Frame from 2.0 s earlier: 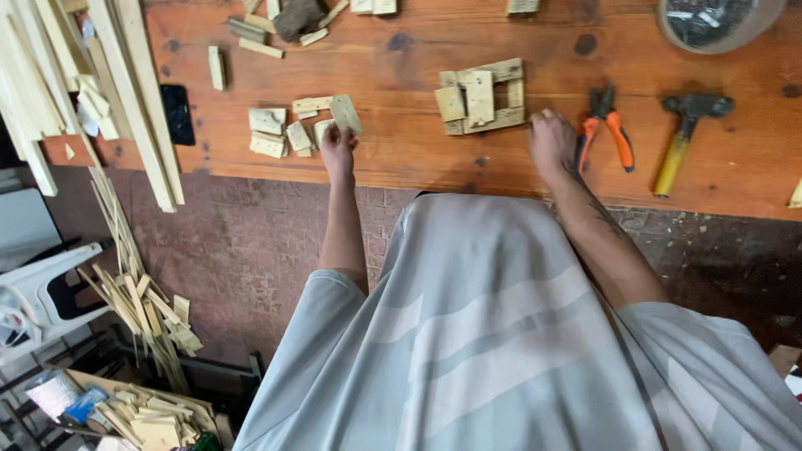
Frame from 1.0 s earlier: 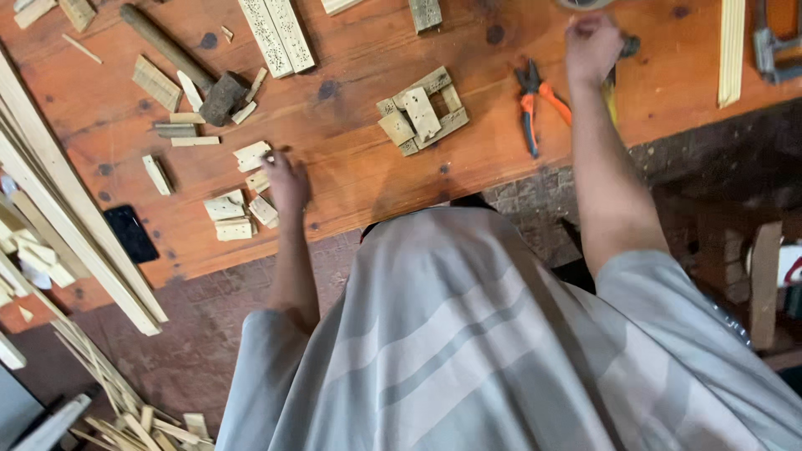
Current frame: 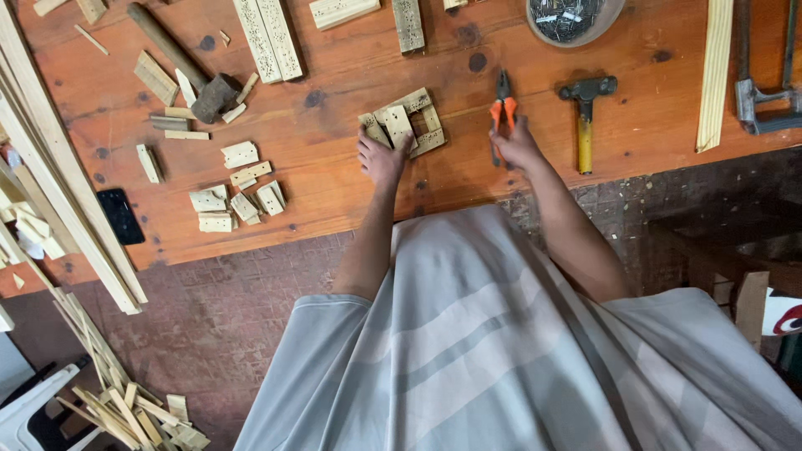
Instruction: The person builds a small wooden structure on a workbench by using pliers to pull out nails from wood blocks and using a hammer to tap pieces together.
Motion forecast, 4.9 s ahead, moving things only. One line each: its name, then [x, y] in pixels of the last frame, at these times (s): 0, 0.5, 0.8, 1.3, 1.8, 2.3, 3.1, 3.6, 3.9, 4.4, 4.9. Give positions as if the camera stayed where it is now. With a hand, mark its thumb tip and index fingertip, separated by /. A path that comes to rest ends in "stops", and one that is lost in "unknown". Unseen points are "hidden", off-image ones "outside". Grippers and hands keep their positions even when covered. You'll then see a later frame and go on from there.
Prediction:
orange-handled pliers: [504, 110] [437, 137] [440, 141] [447, 139] [451, 135] [452, 136] [454, 135] [454, 144] [535, 46] [550, 75] [426, 158]
rectangular wooden frame: [405, 123] [432, 134] [430, 134] [434, 139] [434, 140] [435, 139] [434, 138] [435, 137] [438, 139] [391, 122] [394, 136]
pale oblong wood block with holes: [399, 127] [424, 134] [422, 136] [429, 139] [430, 138] [430, 138] [430, 142] [430, 141] [435, 136] [385, 133] [392, 144]
small square wood block: [376, 134] [404, 131] [402, 136] [403, 135] [404, 134] [406, 131] [406, 131] [406, 129] [405, 131] [362, 141] hidden
left hand: [412, 136]/[362, 125] [427, 156]/[392, 116] [428, 156]/[389, 125] [437, 148]/[402, 127] [440, 149]/[406, 128] [440, 148]/[408, 126] [440, 149]/[410, 127] [439, 150]/[408, 133] [457, 172]/[442, 121] [419, 154]/[377, 119] [393, 153]/[381, 128]
right hand: [488, 132]/[506, 119] [428, 165]/[456, 149] [427, 169]/[461, 156] [453, 167]/[467, 135] [468, 158]/[472, 131] [458, 164]/[472, 135] [468, 160]/[470, 127] [459, 160]/[469, 136] [534, 55]/[532, 49] [522, 91]/[536, 76] [425, 189]/[444, 156]

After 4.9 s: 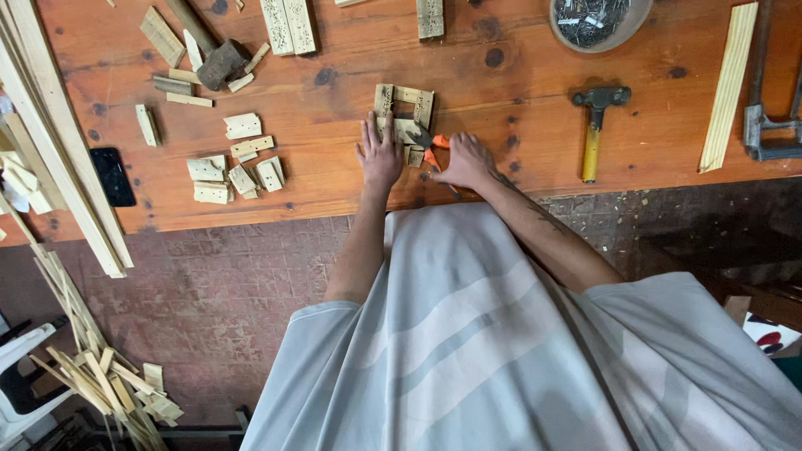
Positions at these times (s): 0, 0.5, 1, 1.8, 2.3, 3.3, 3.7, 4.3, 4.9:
orange-handled pliers: [434, 148] [428, 146] [423, 144] [579, 56] [514, 129] [506, 136] [507, 134] [457, 142] [433, 154]
rectangular wooden frame: [403, 123] [401, 123] [400, 123] [402, 122] [402, 122] [402, 122] [402, 122] [402, 122] [418, 104]
pale oblong wood block with holes: [400, 130] [393, 130] [391, 130] [383, 122] [249, 132] [235, 114] [216, 112] [192, 125] [192, 125]
small square wood block: hidden hidden hidden [396, 153] [396, 153] [396, 153] [396, 153] [396, 153] [416, 136]
left hand: [401, 140]/[391, 112] [407, 142]/[388, 110] [406, 140]/[384, 106] [378, 121]/[373, 120] [252, 142]/[238, 135] [258, 128]/[238, 103] [237, 129]/[215, 99] [351, 164]/[349, 135] [408, 152]/[394, 124]
right hand: [430, 179]/[452, 148] [437, 172]/[446, 148] [420, 172]/[434, 161] [568, 62]/[568, 77] [501, 132]/[514, 146] [479, 143]/[514, 152] [473, 146]/[518, 149] [427, 160]/[462, 146] [439, 163]/[451, 157]

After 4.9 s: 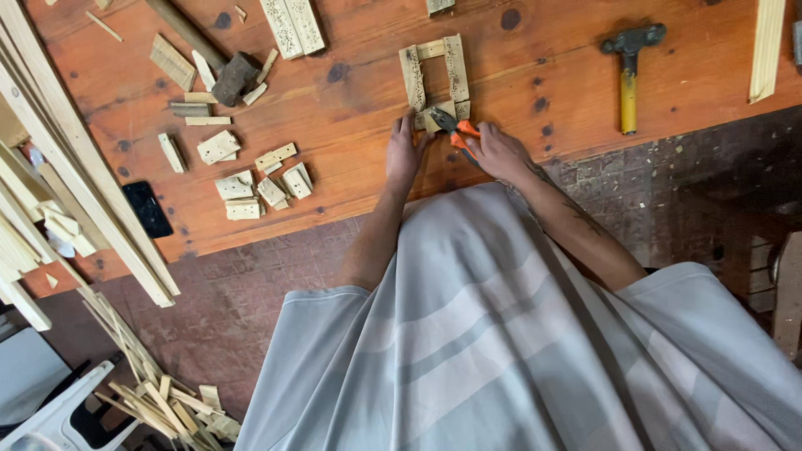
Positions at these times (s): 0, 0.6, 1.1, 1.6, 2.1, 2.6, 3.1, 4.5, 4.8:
left hand: [434, 135]/[414, 109] [436, 124]/[414, 107] [436, 123]/[414, 108] [437, 123]/[414, 108] [437, 125]/[414, 110] [439, 123]/[415, 109] [438, 124]/[415, 108] [435, 126]/[415, 108] [438, 111]/[417, 107]
right hand: [468, 141]/[479, 133] [458, 156]/[481, 127] [455, 151]/[477, 124] [447, 154]/[479, 133] [448, 155]/[480, 129] [462, 151]/[480, 131] [463, 143]/[477, 139] [467, 145]/[475, 140] [457, 145]/[475, 137]

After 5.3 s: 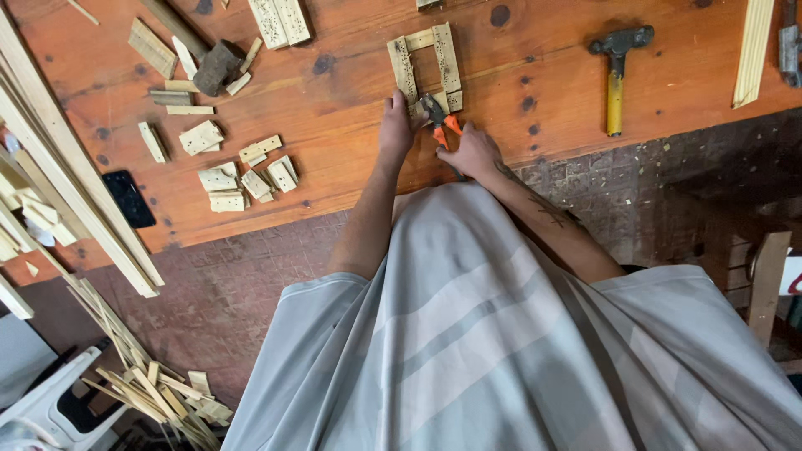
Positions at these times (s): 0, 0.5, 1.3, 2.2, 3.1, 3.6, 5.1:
right hand: [432, 152]/[465, 136] [434, 150]/[460, 142] [458, 146]/[468, 144] [432, 159]/[465, 138] [445, 155]/[471, 129] [453, 135]/[468, 136] [431, 154]/[467, 136]

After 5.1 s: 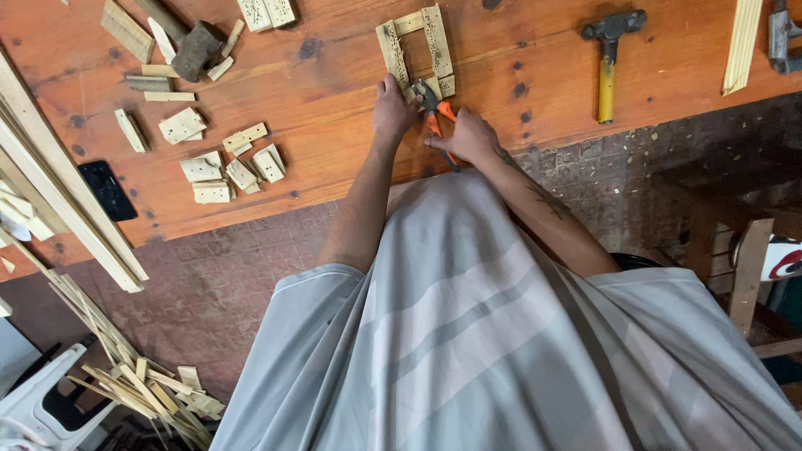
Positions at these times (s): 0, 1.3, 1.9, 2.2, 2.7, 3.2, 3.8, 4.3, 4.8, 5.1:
orange-handled pliers: [437, 114] [437, 114] [481, 103] [508, 95] stops
yellow-handled hammer: [608, 60] [608, 60] [608, 60] [608, 60] [608, 60] [608, 60] [606, 56] [568, 72] [485, 72] [482, 73]
small square wood block: [425, 93] [425, 93] [427, 90] [425, 93] [424, 89] [407, 72] [434, 84] [450, 58] stops
left hand: [420, 98]/[397, 85] [415, 103]/[394, 87] [426, 122]/[424, 80] [429, 112]/[421, 83] [427, 109]/[419, 87] [412, 77]/[415, 71] [428, 88]/[428, 68] [442, 61]/[429, 56] [437, 51]/[427, 62] [438, 48]/[425, 68]
right hand: [423, 142]/[460, 123] [429, 149]/[456, 115] [469, 121]/[492, 115] [494, 113]/[522, 104] [442, 112]/[440, 84] [439, 104]/[436, 80] [588, 86]/[615, 76] [549, 92]/[557, 109] [483, 102]/[501, 116] [480, 103]/[499, 117]

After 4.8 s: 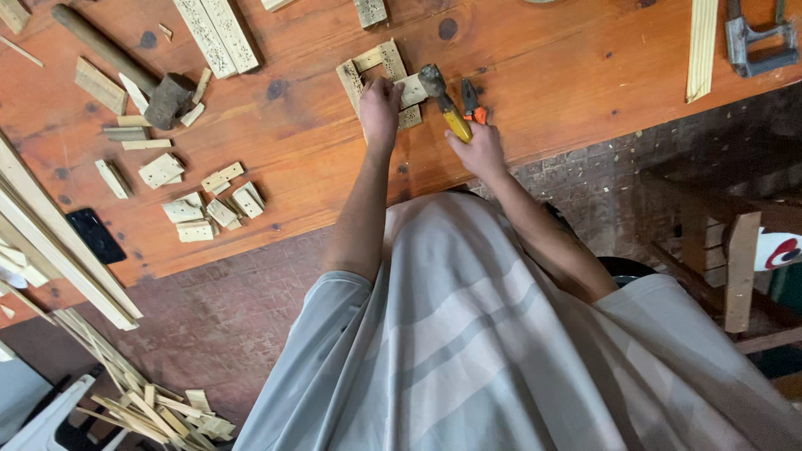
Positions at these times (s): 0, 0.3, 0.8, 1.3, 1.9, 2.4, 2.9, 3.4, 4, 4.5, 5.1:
yellow-handled hammer: [445, 105] [444, 105] [440, 99] [538, 68] [540, 83] stops
rectangular wooden frame: [378, 88] [378, 88] [378, 88] [378, 88] [378, 88] [378, 88] [378, 88] [378, 88] [378, 88] [377, 88] outside
small square wood block: [411, 90] [410, 88] [410, 90] [420, 83] [419, 104] [393, 129] [304, 165] [189, 187] [154, 162] [144, 167] [144, 167]
left hand: [401, 84]/[392, 95] [402, 81]/[391, 100] [406, 80]/[393, 104] [428, 103]/[413, 66] [421, 95]/[416, 93] [399, 124]/[410, 133] [304, 159]/[297, 154] [190, 184]/[186, 180] [147, 168]/[145, 154] [298, 186]/[289, 175] [347, 210]/[341, 200]
right hand: [447, 132]/[466, 144] [445, 133]/[465, 145] [446, 127]/[463, 138] [526, 92]/[545, 103] [447, 111]/[449, 99] [402, 140]/[410, 142] [516, 18]/[518, 21] [535, 18]/[540, 19] [500, 157]/[504, 161] [394, 141]/[382, 111] outside

